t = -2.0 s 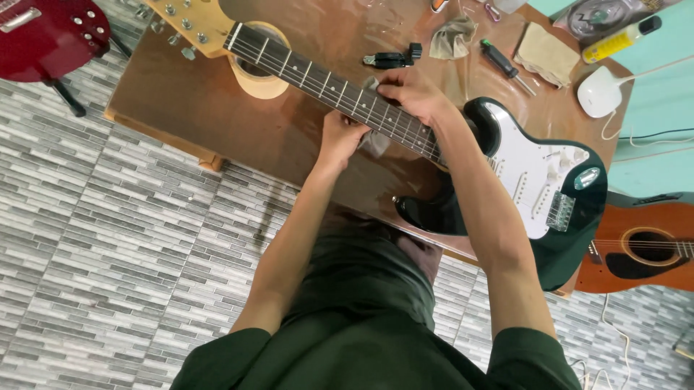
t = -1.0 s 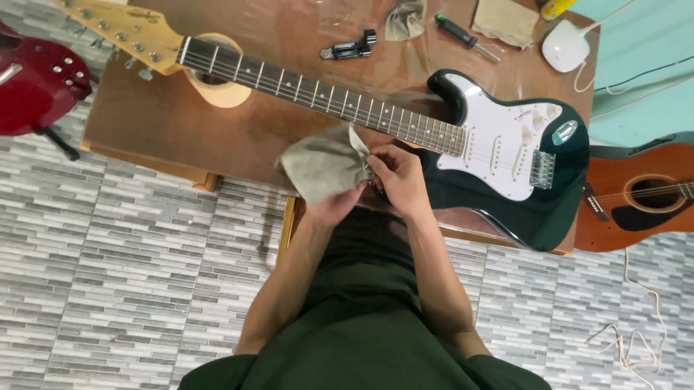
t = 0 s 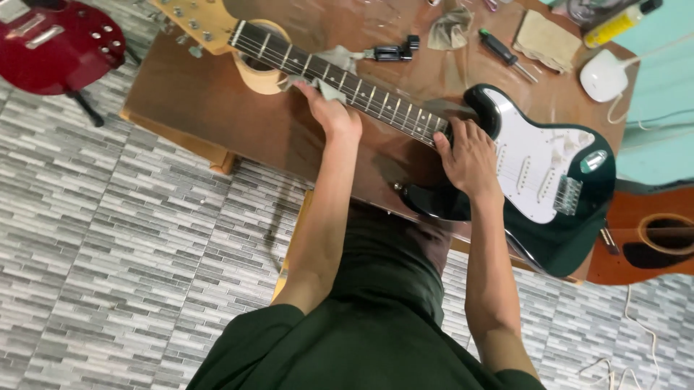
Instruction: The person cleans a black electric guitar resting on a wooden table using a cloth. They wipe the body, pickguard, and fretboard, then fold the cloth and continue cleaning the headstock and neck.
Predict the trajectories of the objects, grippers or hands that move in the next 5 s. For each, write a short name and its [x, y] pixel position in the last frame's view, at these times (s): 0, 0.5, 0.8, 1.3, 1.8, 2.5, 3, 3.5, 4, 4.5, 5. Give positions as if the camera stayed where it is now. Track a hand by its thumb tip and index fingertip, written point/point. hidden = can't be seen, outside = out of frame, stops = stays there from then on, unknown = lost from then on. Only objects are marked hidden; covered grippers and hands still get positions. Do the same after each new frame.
grey cleaning cloth: [329, 71] [238, 103] hidden hidden hidden hidden [353, 162] [373, 171] [332, 164] [267, 37] [266, 50]
roll of beige masking tape: [264, 57] [264, 57] [260, 50] [182, 36] [184, 39] [182, 39] [191, 48] stops
black electric guitar with white pickguard: [466, 142] [450, 139] [446, 143] [447, 142] [449, 144] [453, 143] [468, 152] stops
left hand: [303, 82]/[316, 69] [265, 94]/[240, 79] [287, 61]/[232, 52] [225, 43]/[157, 27] [225, 39]/[156, 29] [224, 40]/[155, 30] [348, 149]/[343, 128] [353, 170]/[358, 163] [284, 131]/[298, 124] [219, 49]/[242, 37] [248, 69]/[269, 56]
right hand: [437, 138]/[453, 124] [403, 147]/[424, 108] [403, 138]/[406, 102] [403, 137]/[409, 102] [407, 139]/[411, 105] [408, 144]/[411, 105] [349, 183]/[362, 152] [397, 165]/[403, 165] [355, 127]/[368, 114] [411, 158]/[443, 123] [408, 156]/[441, 123]

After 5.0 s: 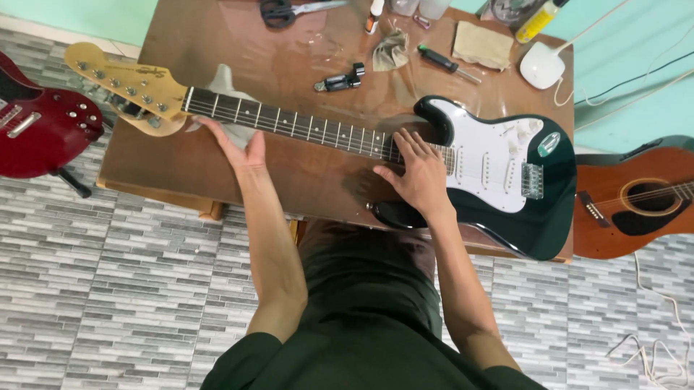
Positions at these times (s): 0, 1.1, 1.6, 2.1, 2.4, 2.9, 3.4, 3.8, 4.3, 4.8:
grey cleaning cloth: [226, 100] [384, 157] [386, 150] [382, 182] [438, 150] [415, 154] [234, 107] [206, 105] [445, 155] [448, 152]
left hand: [211, 119]/[230, 104] [416, 181]/[397, 161] [399, 160]/[401, 158] [401, 195]/[399, 191] [340, 182]/[339, 177] [305, 178]/[305, 178] [307, 183]/[301, 183] [309, 185]/[301, 183] [304, 182]/[305, 180] [306, 181]/[306, 180]
right hand: [372, 170]/[395, 135] [439, 165]/[442, 153] [443, 167]/[441, 160] [392, 195]/[388, 188] [446, 167]/[442, 168] [427, 174]/[418, 166] [252, 132]/[243, 123] [248, 107]/[224, 105] [461, 162]/[449, 156] [459, 160]/[448, 154]

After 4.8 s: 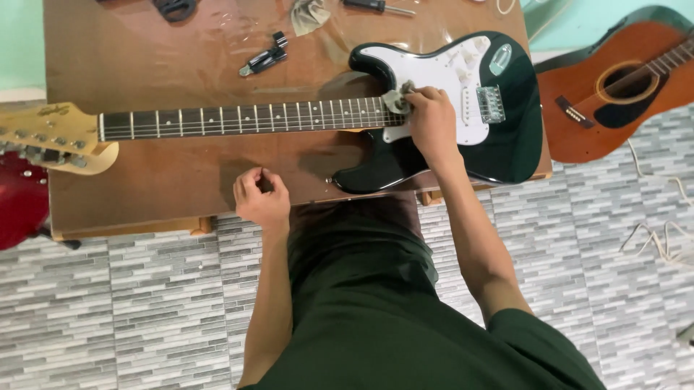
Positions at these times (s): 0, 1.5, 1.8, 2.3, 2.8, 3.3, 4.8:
grey cleaning cloth: [398, 99] outside outside outside [66, 113] [96, 118] [102, 156]
left hand: [261, 172]/[259, 171] [247, 182]/[242, 184] [246, 183]/[243, 185] [164, 151]/[143, 141] [143, 131]/[137, 121] [152, 128]/[147, 121] [147, 158]/[155, 132]
right hand: [411, 104]/[399, 101] outside outside outside [73, 112]/[69, 116] [80, 104]/[81, 107] [114, 174]/[132, 167]

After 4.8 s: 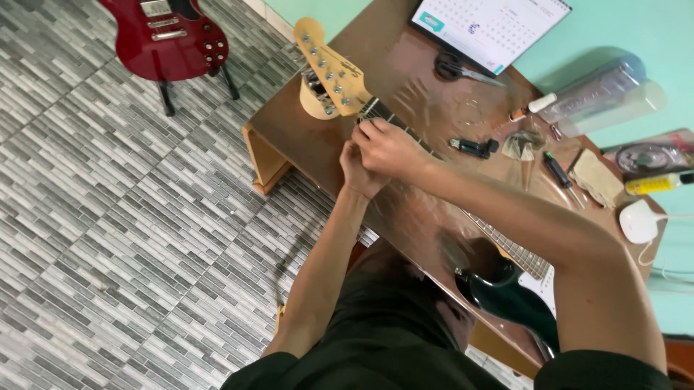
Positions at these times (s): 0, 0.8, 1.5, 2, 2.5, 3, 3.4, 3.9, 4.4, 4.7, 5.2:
grey cleaning cloth: [364, 120] [543, 248] hidden hidden [407, 132] [355, 91] [336, 60] [345, 83] [299, 17] [319, 31] [372, 85]
left hand: [357, 135]/[380, 126] [363, 127]/[378, 133] [372, 130]/[364, 130] [372, 125]/[365, 114] [368, 130]/[360, 121] [363, 135]/[357, 131] [384, 130]/[373, 127] [383, 129]/[372, 126] [383, 132]/[372, 131] [384, 131]/[373, 134] [386, 132]/[372, 121]
right hand: [359, 137]/[369, 142] [548, 251]/[547, 244] [370, 59]/[361, 78] [388, 81]/[383, 89] [416, 135]/[404, 125] [364, 91]/[354, 84] [348, 68]/[343, 64] [359, 93]/[347, 89] [301, 23]/[297, 18] [318, 36]/[316, 34] [369, 94]/[363, 91]

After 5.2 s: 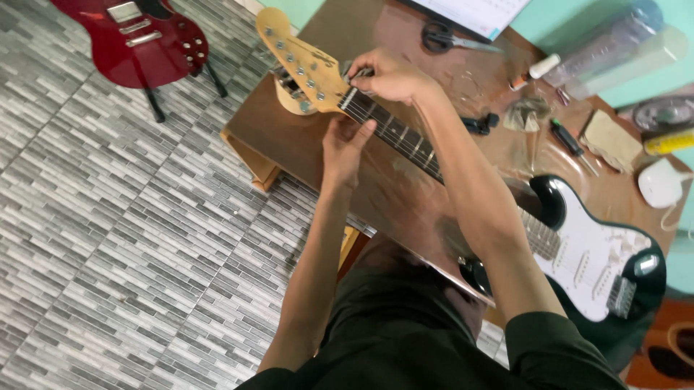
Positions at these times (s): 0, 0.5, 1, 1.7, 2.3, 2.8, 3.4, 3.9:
grey cleaning cloth: [352, 71] [357, 126] [326, 110] [358, 114] [405, 153] [469, 219] [483, 218] [457, 194]
left hand: [373, 123]/[357, 111] [350, 118]/[349, 115] [312, 113]/[322, 110] [354, 119]/[379, 103] [410, 153]/[423, 144] [467, 228]/[478, 224] [506, 245]/[491, 230] [465, 221]/[451, 197]
right hand: [350, 82]/[344, 79] [373, 86]/[368, 84] [465, 193]/[470, 164] [457, 192]/[472, 163] [465, 199]/[487, 161] [546, 217]/[554, 193] [533, 232]/[537, 211] [537, 232]/[538, 212]

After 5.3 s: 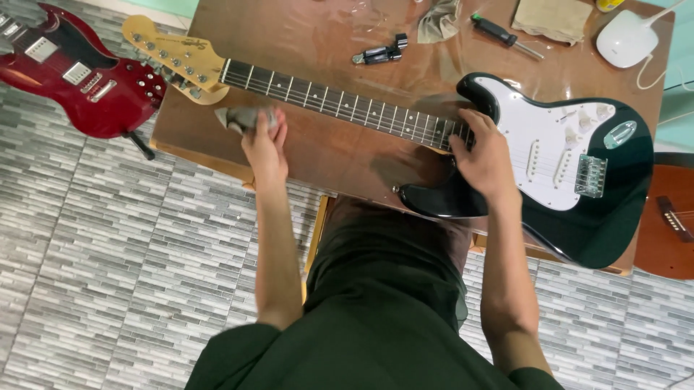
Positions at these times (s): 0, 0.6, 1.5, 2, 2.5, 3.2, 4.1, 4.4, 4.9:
grey cleaning cloth: [243, 118] [367, 184] [341, 154] [329, 165] [322, 150] [229, 72] [413, 143] [443, 147] [271, 85]
left hand: [261, 109]/[267, 111] [372, 184]/[369, 159] [338, 165]/[353, 157] [319, 154]/[331, 154] [333, 166]/[330, 163] [237, 77]/[253, 62] [417, 155]/[409, 132] [447, 164]/[430, 155] [251, 59]/[261, 61]
right hand: [451, 136]/[454, 112] [364, 178]/[373, 180] [379, 154]/[383, 156] [338, 170]/[352, 161] [318, 185]/[313, 183] [398, 148]/[418, 108] [451, 158]/[456, 103] [458, 158]/[459, 118] [459, 160]/[461, 122]

